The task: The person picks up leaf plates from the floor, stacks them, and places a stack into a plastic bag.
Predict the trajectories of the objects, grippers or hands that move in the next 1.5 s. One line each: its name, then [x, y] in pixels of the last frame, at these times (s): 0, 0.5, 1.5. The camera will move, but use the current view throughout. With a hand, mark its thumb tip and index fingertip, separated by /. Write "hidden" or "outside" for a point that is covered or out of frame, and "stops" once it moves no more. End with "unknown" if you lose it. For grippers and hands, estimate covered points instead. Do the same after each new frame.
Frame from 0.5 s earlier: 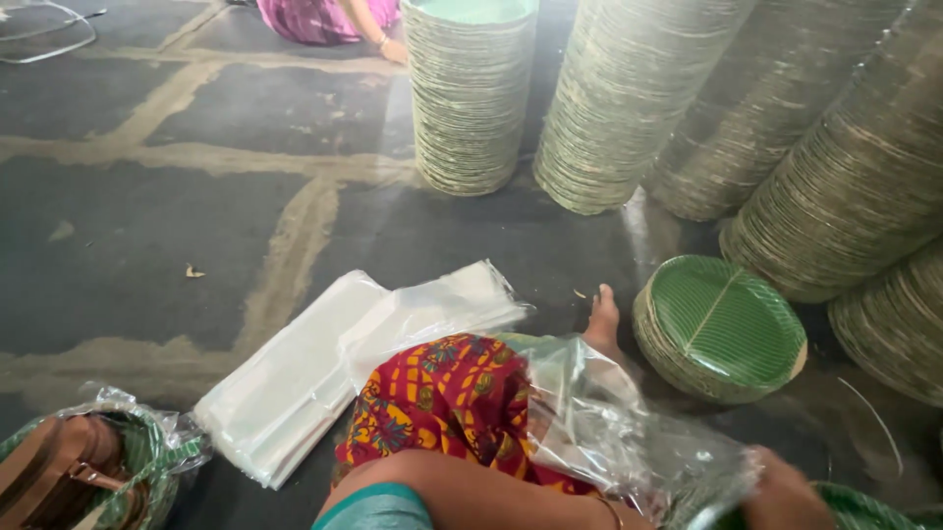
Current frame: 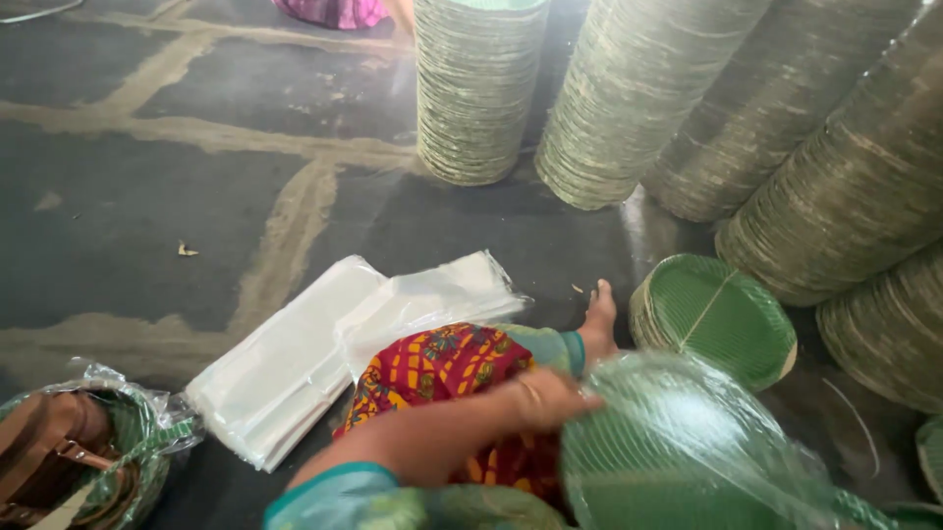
stack of green leaf plates in a clear plastic bag: [681, 449] [593, 417] hidden
left hand: [594, 416]/[588, 410] [490, 387]/[503, 365] [497, 270]/[493, 273]

